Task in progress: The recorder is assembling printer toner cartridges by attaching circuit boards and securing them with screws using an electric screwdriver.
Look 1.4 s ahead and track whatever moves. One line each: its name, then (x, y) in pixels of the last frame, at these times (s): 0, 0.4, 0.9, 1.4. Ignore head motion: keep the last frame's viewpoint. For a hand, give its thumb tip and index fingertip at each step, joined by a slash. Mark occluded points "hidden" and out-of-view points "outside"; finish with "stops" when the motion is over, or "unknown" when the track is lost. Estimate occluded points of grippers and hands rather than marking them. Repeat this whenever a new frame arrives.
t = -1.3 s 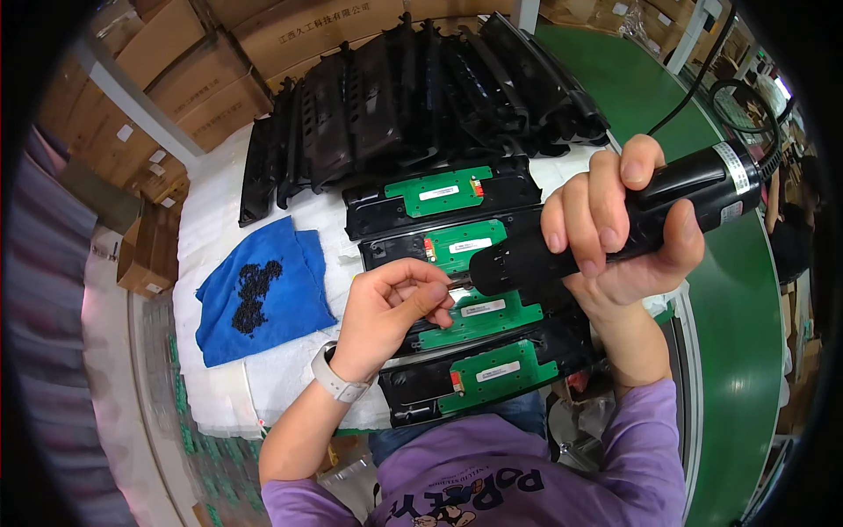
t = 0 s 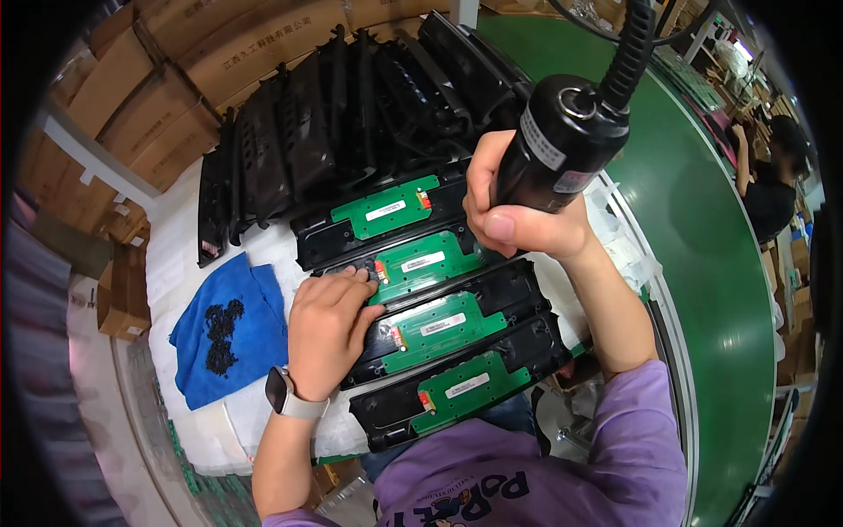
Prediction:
black electric screwdriver: (551, 155) (644, 169) (668, 173) (645, 168)
black plastic panel with green circuit board: (419, 263) (418, 258) (418, 204) (415, 204)
left hand: (377, 308)/(371, 288) (366, 289)/(358, 274) (336, 224)/(333, 206) (445, 414)/(442, 348)
right hand: (483, 222)/(492, 196) (686, 179)/(637, 137) (734, 152)/(688, 127) (721, 120)/(677, 86)

